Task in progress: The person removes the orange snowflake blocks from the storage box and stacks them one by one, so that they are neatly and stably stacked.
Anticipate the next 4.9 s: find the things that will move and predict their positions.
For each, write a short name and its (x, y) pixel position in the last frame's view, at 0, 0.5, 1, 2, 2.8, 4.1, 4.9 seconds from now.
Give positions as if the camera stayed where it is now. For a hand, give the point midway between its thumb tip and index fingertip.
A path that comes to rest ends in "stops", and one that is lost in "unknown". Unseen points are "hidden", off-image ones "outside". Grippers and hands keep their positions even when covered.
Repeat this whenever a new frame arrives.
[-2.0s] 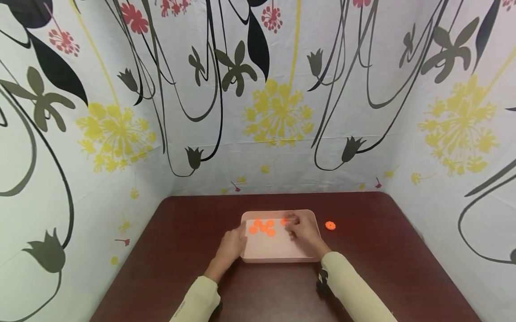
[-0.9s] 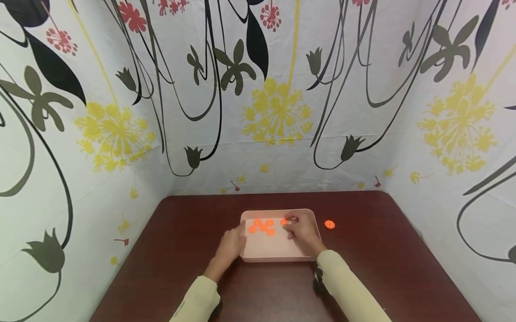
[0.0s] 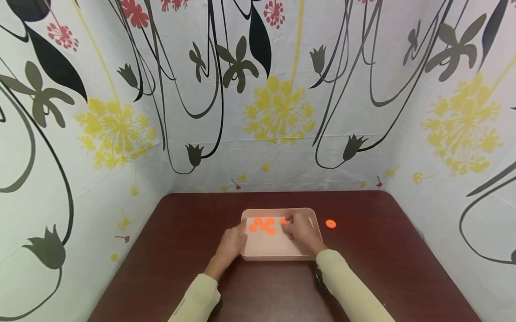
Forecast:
orange snowflake block: (284, 221) (283, 222) (283, 222) (291, 215) (332, 219) (330, 222) (330, 223)
right hand: (288, 224) (287, 223) (286, 224) (296, 217) (336, 221) (332, 220) (284, 222)

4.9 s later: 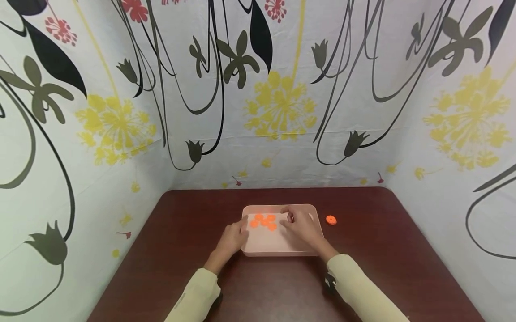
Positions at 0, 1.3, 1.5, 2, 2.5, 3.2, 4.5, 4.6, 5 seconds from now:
orange snowflake block: (272, 226) (272, 226) (273, 226) (273, 225) (278, 221) (312, 214) (331, 217) stops
right hand: (285, 218) (277, 228) (276, 229) (277, 229) (280, 225) (318, 216) (337, 219) stops

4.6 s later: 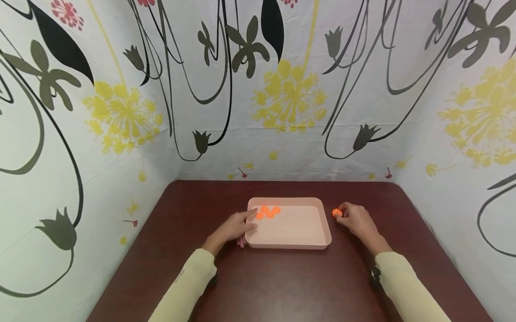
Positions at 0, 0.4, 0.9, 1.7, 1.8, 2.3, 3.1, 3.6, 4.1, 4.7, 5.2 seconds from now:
orange snowflake block: (277, 210) (277, 210) (277, 210) (277, 210) (277, 210) (277, 210) (278, 212) (280, 212) (280, 213) (315, 209) (337, 210)
right hand: (343, 214) (342, 214) (332, 206) (289, 212) (288, 212) (281, 211) (283, 211) (285, 215) (284, 215) (320, 211) (342, 210)

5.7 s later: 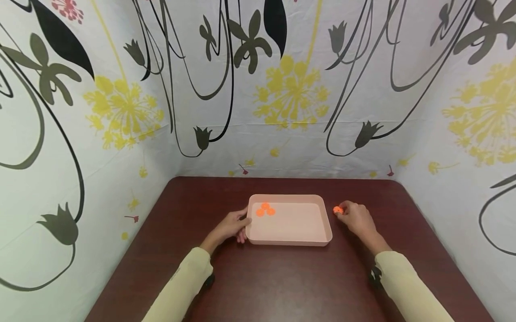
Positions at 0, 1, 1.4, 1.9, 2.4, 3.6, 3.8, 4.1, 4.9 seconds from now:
orange snowflake block: (271, 211) (271, 211) (271, 211) (271, 211) (271, 212) (271, 210) (270, 210) (270, 211) (305, 207)
right hand: (344, 211) (316, 203) (286, 211) (276, 211) (276, 213) (275, 212) (275, 214) (276, 216) (309, 207)

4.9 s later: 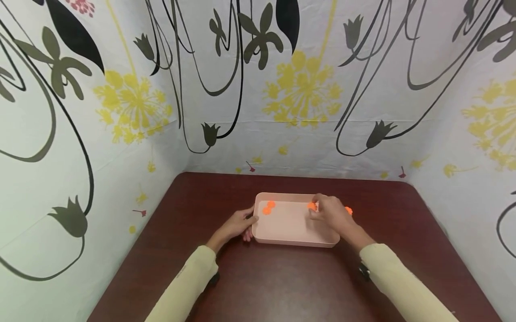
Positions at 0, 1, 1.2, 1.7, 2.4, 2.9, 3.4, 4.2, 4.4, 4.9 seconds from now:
orange snowflake block: (312, 207) (345, 207) stops
right hand: (316, 207) (351, 211) (353, 211) (351, 207) (300, 208) (276, 212) (274, 214) stops

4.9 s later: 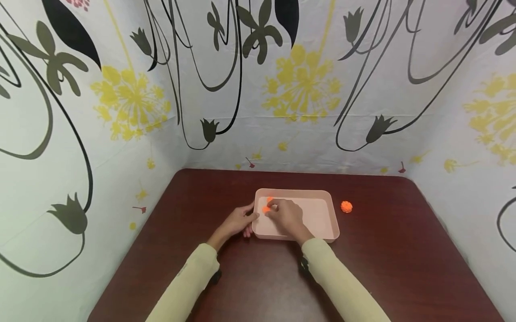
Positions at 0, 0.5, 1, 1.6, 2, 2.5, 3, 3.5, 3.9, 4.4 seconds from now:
orange snowflake block: (266, 209) (268, 210) (269, 212) (268, 212) (268, 212) (269, 211) (292, 202) (327, 201) (345, 202) (348, 204)
right hand: (271, 210) (274, 214) (274, 211) (277, 216) (277, 216) (279, 214) (299, 206) (335, 204) (353, 205) (356, 209)

